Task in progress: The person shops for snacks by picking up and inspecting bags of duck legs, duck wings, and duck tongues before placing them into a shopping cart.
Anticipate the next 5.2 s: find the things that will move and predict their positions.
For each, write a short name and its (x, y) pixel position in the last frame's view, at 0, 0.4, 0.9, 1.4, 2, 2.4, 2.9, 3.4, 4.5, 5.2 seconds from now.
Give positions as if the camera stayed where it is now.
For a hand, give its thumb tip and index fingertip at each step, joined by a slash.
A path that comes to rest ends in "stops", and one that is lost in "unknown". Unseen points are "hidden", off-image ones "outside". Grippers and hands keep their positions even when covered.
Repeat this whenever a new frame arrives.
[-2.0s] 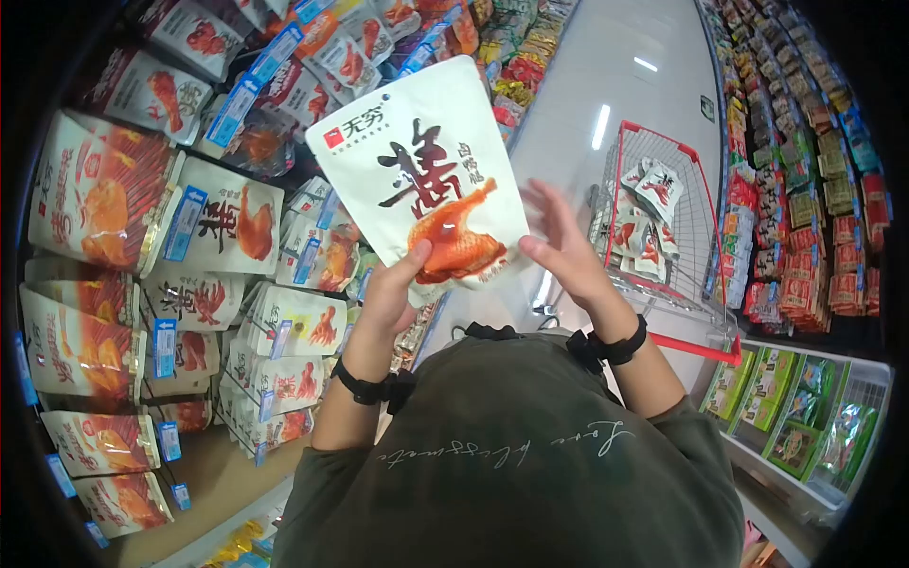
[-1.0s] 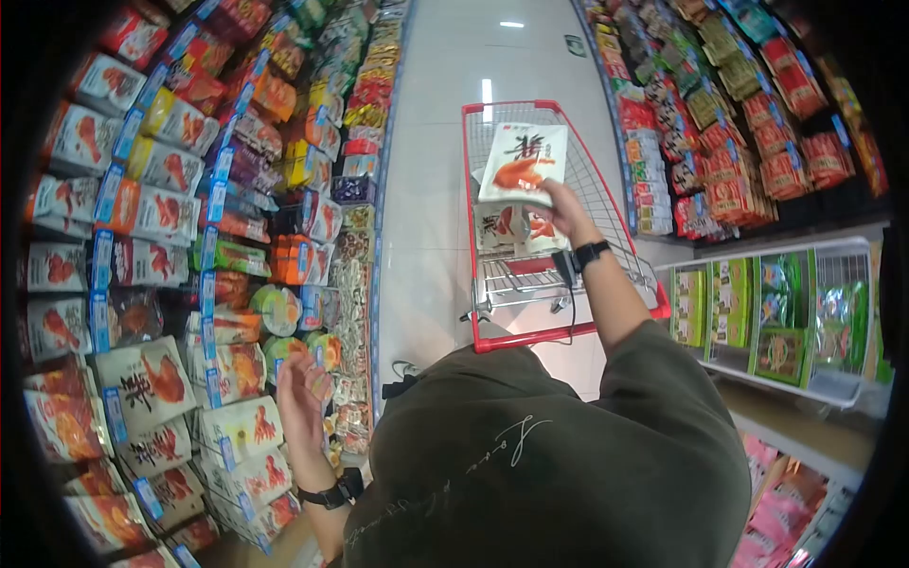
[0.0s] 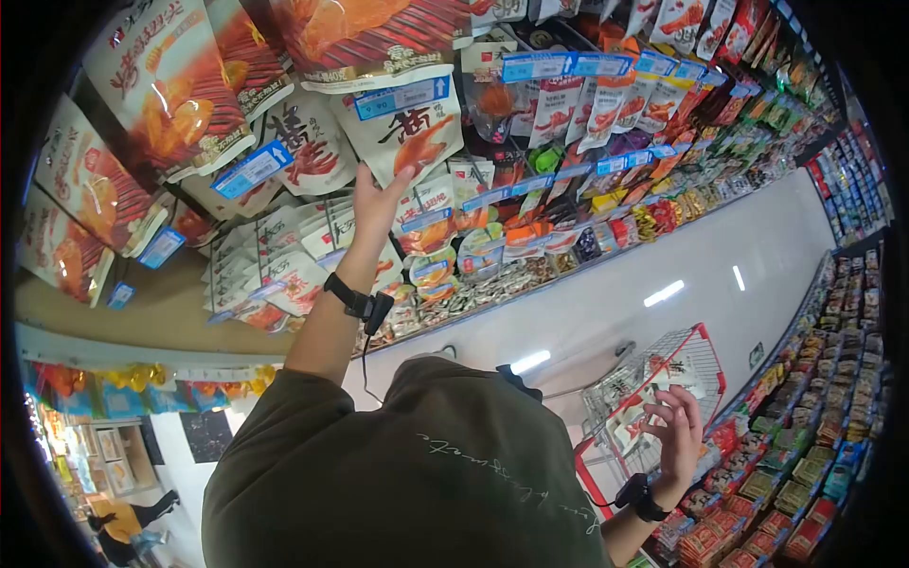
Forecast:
white braised duck leg bag: (403, 128) (402, 147) (506, 242) (640, 286) (652, 274) (657, 347) (655, 356) (681, 353) (676, 338) (669, 431)
left hand: (409, 169)/(387, 155) (388, 167)/(387, 153) (451, 266)/(474, 233) (585, 311)/(601, 276) (630, 362)/(635, 319) (640, 355)/(647, 339) (647, 367)/(648, 347) (657, 368)/(661, 315) (644, 374)/(650, 344) (571, 323)/(570, 319)
right hand: (680, 407)/(673, 389) (633, 362)/(625, 346) (615, 347)/(608, 332) (652, 361)/(642, 332) (608, 407)/(633, 357) (674, 403)/(672, 379) (672, 405)/(655, 389) (690, 403)/(675, 388) (683, 405)/(672, 381) (659, 450)/(660, 443)

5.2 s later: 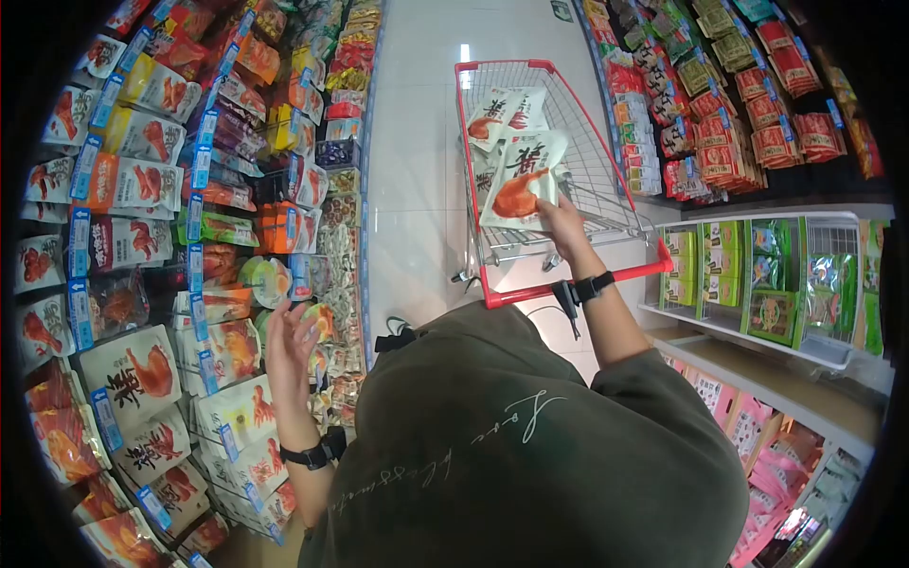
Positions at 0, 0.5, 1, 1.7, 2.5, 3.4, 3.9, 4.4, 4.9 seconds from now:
white braised duck leg bag: (523, 177) (500, 106) (485, 122) stops
white braised duck leg bag: (131, 378) (131, 378) (131, 378) (143, 381) (181, 364) (276, 268) (259, 264) (266, 254) (275, 210)
left hand: (275, 319)/(288, 301) (239, 397)/(245, 376) (173, 429)/(171, 440) (145, 402)/(142, 398) (186, 424)/(169, 397) (220, 361)/(230, 315) (246, 358)/(225, 317) (244, 349)/(229, 309) (256, 329)/(195, 304)
right hand: (537, 201)/(533, 192) (507, 134)/(515, 140) (413, 189)/(405, 179) (313, 279)/(309, 274) (275, 315)/(275, 308) (287, 270)/(291, 264) (272, 302)/(277, 273) (286, 273)/(282, 271) (279, 292)/(277, 258)

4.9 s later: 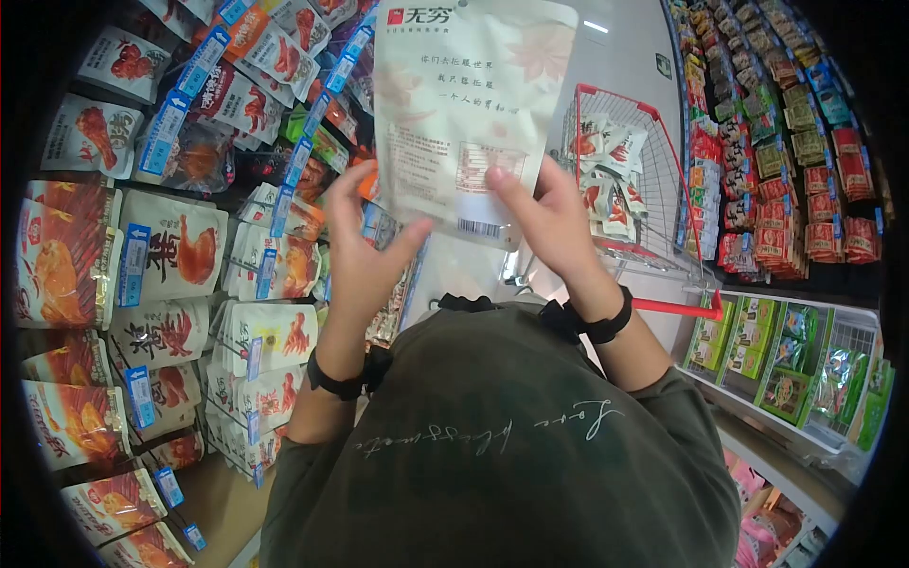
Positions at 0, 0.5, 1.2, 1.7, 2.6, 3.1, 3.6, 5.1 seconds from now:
white braised duck leg bag: (469, 121) (381, 138) (605, 190) (638, 154) (608, 137) stops
white braised duck leg bag: (170, 248) (170, 248) (170, 248) (170, 248) (170, 248) (179, 255) (178, 252) (360, 179)
left hand: (414, 215)/(352, 163) (374, 216)/(373, 177) (405, 228)/(427, 226) (420, 229)/(438, 224) (191, 290)/(179, 304) (189, 263)/(159, 294) (184, 261)/(174, 268) (320, 217)/(320, 188)
right hand: (491, 178)/(486, 153) (517, 162)/(507, 130) (628, 226)/(635, 205) (653, 169)/(655, 163) (571, 175)/(553, 161) (501, 192)/(484, 180) (473, 204)/(457, 197) (434, 217)/(434, 185)

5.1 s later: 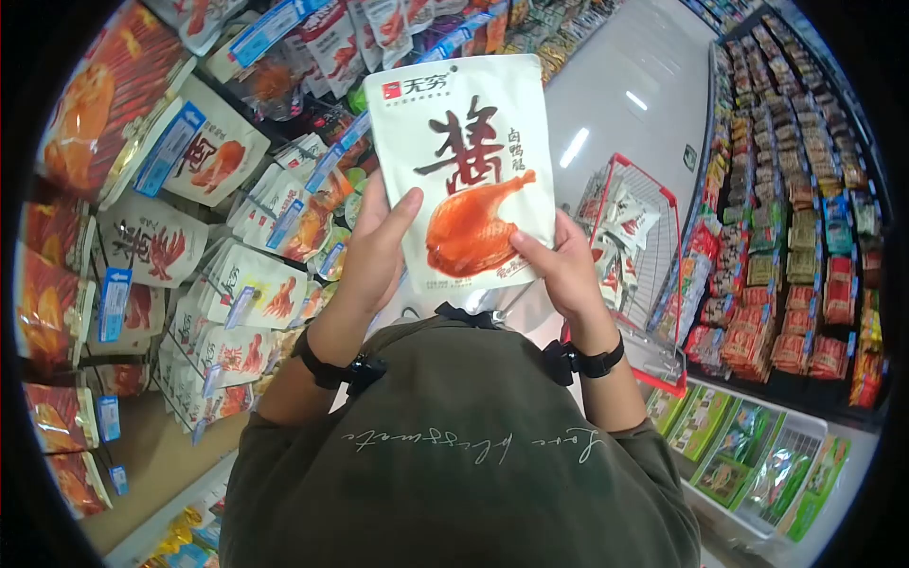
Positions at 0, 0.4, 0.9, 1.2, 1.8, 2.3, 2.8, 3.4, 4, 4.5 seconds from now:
white braised duck leg bag: (463, 170) (449, 118) (506, 193) (563, 176) (549, 216) (666, 204) (642, 199) (629, 148) stops
clear vacuum-packed drumstick: (270, 80) (270, 80) (270, 80) (270, 80) (270, 80) (270, 80) (270, 80) (265, 86) (236, 76) (252, 67)
left hand: (418, 189)/(415, 162) (505, 232)/(496, 181) (507, 237)/(522, 217) (545, 256)/(513, 185) (612, 249)/(601, 215) (518, 220)/(511, 213) (404, 165)/(399, 163) (293, 98)/(252, 111) (273, 78)/(201, 100) (278, 75)/(248, 84)
right hand: (516, 233)/(516, 204) (506, 282)/(514, 224) (584, 266)/(570, 232) (599, 254)/(597, 229) (631, 268)/(624, 242) (690, 225)/(695, 221) (669, 201)/(695, 214) (602, 142)/(612, 123) (526, 69)/(527, 42) (559, 81)/(555, 55)

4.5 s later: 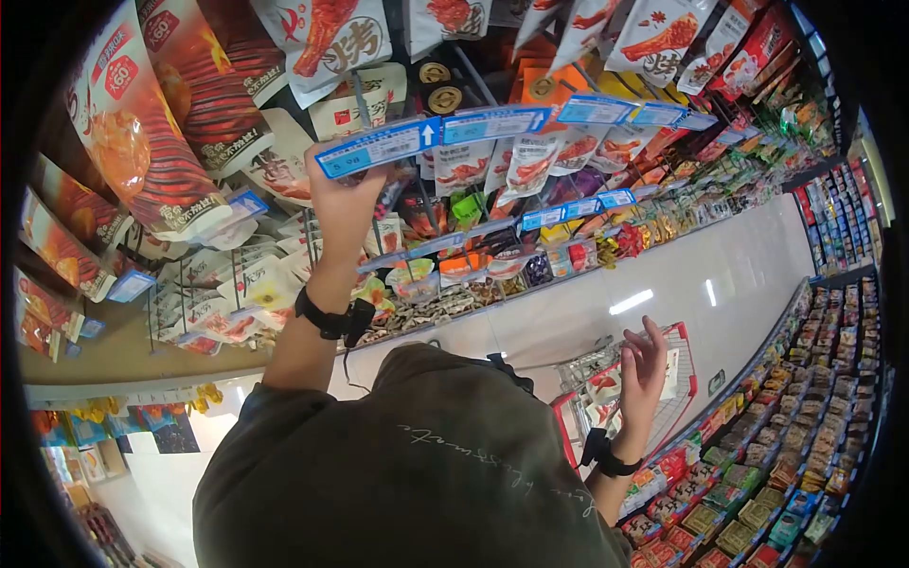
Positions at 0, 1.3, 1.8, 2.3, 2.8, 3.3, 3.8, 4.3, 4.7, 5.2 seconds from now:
clear vacuum-packed drumstick: (362, 142) (671, 348) (664, 335) (664, 394) hidden hidden hidden hidden hidden hidden
clear vacuum-packed drumstick: hidden hidden hidden hidden hidden (368, 130) (387, 153) (411, 216) (551, 287) (669, 337)
left hand: (387, 162)/(354, 147) (634, 334)/(632, 304) (635, 317)/(629, 313) (518, 259)/(522, 257) (389, 184)/(383, 171) (400, 145)/(364, 122) (385, 159)/(379, 146) (409, 244)/(398, 206) (565, 322)/(560, 283) (630, 338)/(631, 317)
right hand: (627, 352)/(646, 323) (648, 370)/(623, 360) (625, 363)/(617, 336) (654, 402)/(651, 398) (681, 407)/(687, 406) (688, 383)/(699, 372) (687, 378)/(694, 365) (680, 371)/(680, 359) (633, 377)/(643, 352) (670, 367)/(663, 344)

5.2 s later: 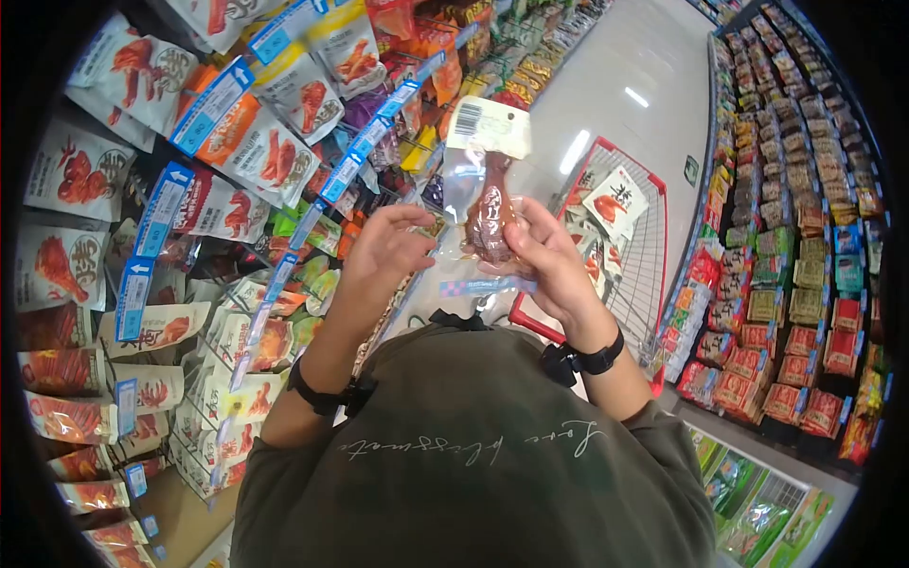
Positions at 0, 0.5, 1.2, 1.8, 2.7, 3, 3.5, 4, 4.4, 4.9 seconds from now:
clear vacuum-packed drumstick: (486, 196) (462, 212) (516, 234) (536, 244) hidden hidden hidden hidden hidden hidden
clear vacuum-packed drumstick: hidden hidden hidden hidden (146, 248) (143, 249) (156, 239) (142, 255) (150, 265) (154, 269)
left hand: (418, 242)/(420, 213) (466, 258)/(465, 226) (475, 247)/(475, 212) (449, 246)/(461, 241) (186, 247)/(162, 248) (166, 248)/(144, 265) (176, 247)/(155, 256) (144, 255)/(138, 251) (139, 264)/(145, 246) (141, 263)/(147, 254)
right hand: (509, 229)/(492, 207) (495, 239)/(479, 216) (539, 232)/(507, 226) (549, 249)/(544, 233) (521, 216)/(521, 178) (508, 232)/(505, 193) (500, 244)/(494, 211) (513, 251)/(507, 220) (507, 253)/(498, 236) (502, 251)/(492, 241)

